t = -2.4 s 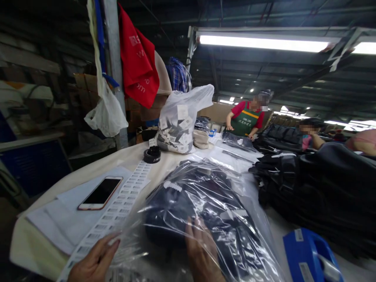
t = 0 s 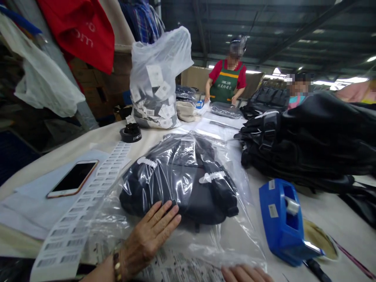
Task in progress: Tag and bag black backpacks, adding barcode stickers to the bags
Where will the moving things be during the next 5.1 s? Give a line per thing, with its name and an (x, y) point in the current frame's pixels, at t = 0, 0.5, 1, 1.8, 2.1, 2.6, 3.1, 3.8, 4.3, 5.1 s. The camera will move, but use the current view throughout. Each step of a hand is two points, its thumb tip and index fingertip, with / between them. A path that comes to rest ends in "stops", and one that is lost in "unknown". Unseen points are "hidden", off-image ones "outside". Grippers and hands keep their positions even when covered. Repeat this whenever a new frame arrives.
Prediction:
left hand: (161, 230)/(180, 219) (165, 231)/(181, 220) (166, 232)/(182, 224) (189, 214)/(201, 206) (189, 213)/(201, 205) (186, 222)/(186, 224) (188, 216)/(185, 220) stops

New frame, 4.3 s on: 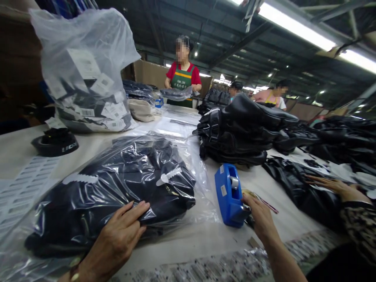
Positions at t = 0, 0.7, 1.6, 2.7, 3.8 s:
black backpack in clear plastic bag: (120, 192) (120, 193) (127, 192) (129, 190) (135, 190)
left hand: (143, 225)/(143, 230) (142, 225)/(141, 233) (143, 225)/(143, 230) (141, 229)/(141, 230) (17, 274)/outside
right hand: (244, 194)/(240, 200) (255, 218)/(251, 219) (193, 250)/(190, 256) (158, 247)/(149, 237) (162, 245)/(150, 233)

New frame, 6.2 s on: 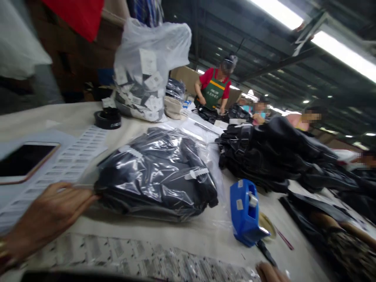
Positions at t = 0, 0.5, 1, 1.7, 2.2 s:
black backpack in clear plastic bag: hidden (164, 175) (150, 173) (152, 174) (157, 173)

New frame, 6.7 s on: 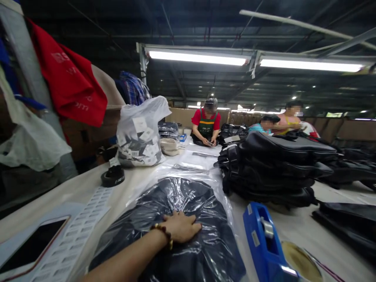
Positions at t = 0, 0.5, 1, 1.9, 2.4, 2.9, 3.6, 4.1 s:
black backpack in clear plastic bag: (173, 231) (165, 239) (133, 240) (93, 229) (41, 274) stops
long sheet of barcode stickers: (79, 231) (79, 231) (79, 231) (79, 231) outside outside (28, 268) (42, 263)
left hand: (204, 227)/(196, 224) outside/(189, 241) (173, 241)/(176, 216) (156, 242)/(157, 227) outside outside outside outside

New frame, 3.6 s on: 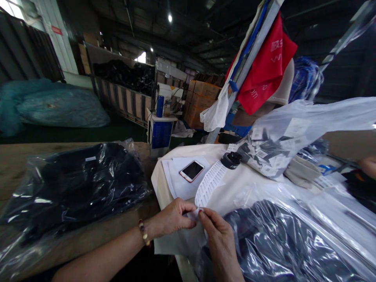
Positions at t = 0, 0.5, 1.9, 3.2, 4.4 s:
small white barcode sticker: (198, 211) (201, 217) (225, 255) (352, 271) (314, 266)
left hand: (195, 227)/(199, 226) (190, 225)/(192, 222) (229, 236)/(218, 242) (357, 270)/(347, 267) (319, 267)/(310, 262)
right hand: (199, 213)/(196, 213) (200, 217)/(197, 214) (233, 260)/(239, 266) (290, 277)/(278, 248) (291, 275)/(278, 249)

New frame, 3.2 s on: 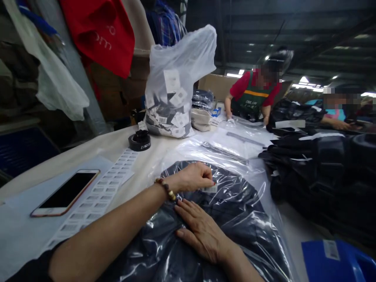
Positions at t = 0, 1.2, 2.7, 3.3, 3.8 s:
small white barcode sticker: (210, 187) (206, 193) (206, 194) (203, 194) hidden
left hand: (211, 184)/(207, 186) (208, 191)/(203, 192) (208, 193)/(203, 192) (198, 190)/(201, 187) (199, 191)/(201, 186)
right hand: (177, 235)/(175, 208) (179, 230)/(176, 208) (183, 224)/(179, 209) (212, 200)/(208, 192) (195, 205)/(196, 193)

